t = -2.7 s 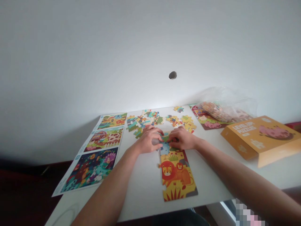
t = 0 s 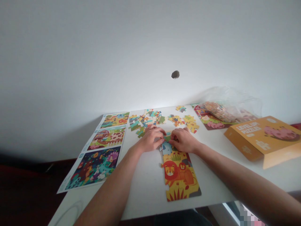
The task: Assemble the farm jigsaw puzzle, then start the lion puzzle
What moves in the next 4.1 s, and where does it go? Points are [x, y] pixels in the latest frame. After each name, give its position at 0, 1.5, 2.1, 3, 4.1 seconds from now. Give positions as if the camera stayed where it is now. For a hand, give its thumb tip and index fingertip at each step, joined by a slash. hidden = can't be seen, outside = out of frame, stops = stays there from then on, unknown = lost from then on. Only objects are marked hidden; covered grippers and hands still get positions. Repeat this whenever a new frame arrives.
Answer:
left hand: [164, 139]/[163, 143] [163, 138]/[165, 142] [161, 141]/[165, 142] [163, 143]/[165, 142] [167, 151]/[167, 141]
right hand: [170, 141]/[173, 141] [171, 141]/[169, 141] [173, 154]/[169, 144] [172, 155]/[169, 147] [172, 153]/[170, 150]

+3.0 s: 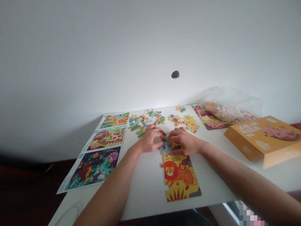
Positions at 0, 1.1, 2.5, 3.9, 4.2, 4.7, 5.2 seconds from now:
left hand: [163, 143]/[165, 142] [167, 151]/[167, 141] [167, 160]/[170, 140] [166, 158]/[170, 143] [167, 155]/[169, 143] stops
right hand: [172, 155]/[169, 147] [172, 153]/[170, 150] [170, 156]/[172, 155] [174, 152]/[172, 147] [175, 152]/[173, 148] [170, 156]/[169, 157] [170, 157]/[169, 158]

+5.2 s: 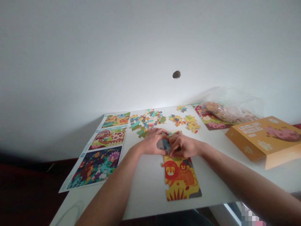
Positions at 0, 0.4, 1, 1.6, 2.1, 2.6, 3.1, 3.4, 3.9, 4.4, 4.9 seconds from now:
left hand: [167, 155]/[169, 143] [168, 155]/[170, 143] [167, 155]/[169, 143] [167, 155]/[167, 144] [167, 155]/[167, 144] [167, 157]/[167, 145] [167, 158]/[169, 144] [168, 156]/[169, 144] [156, 137]/[165, 134] [149, 130]/[152, 124] [156, 131]/[155, 122]
right hand: [171, 157]/[170, 158] [171, 150]/[172, 152] [176, 141]/[177, 144] [173, 141]/[173, 144] [174, 141]/[175, 143] [174, 141]/[175, 143] [173, 141]/[169, 136] [174, 141]/[169, 135] [183, 129]/[179, 127] [189, 126]/[189, 120] [187, 127]/[183, 121]

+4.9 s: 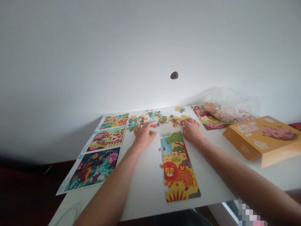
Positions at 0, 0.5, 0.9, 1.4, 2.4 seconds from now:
teal, white and red striped jigsaw piece: [153, 124] [154, 126] [156, 127] [168, 129] [165, 131]
left hand: [155, 132]/[154, 123] [155, 131]/[153, 121] [158, 131]/[155, 118] [152, 136]/[155, 119] [161, 132]/[163, 122]
right hand: [186, 127]/[181, 121] [185, 127]/[181, 122] [180, 125]/[178, 122] [174, 129]/[172, 121] [172, 132]/[168, 125]

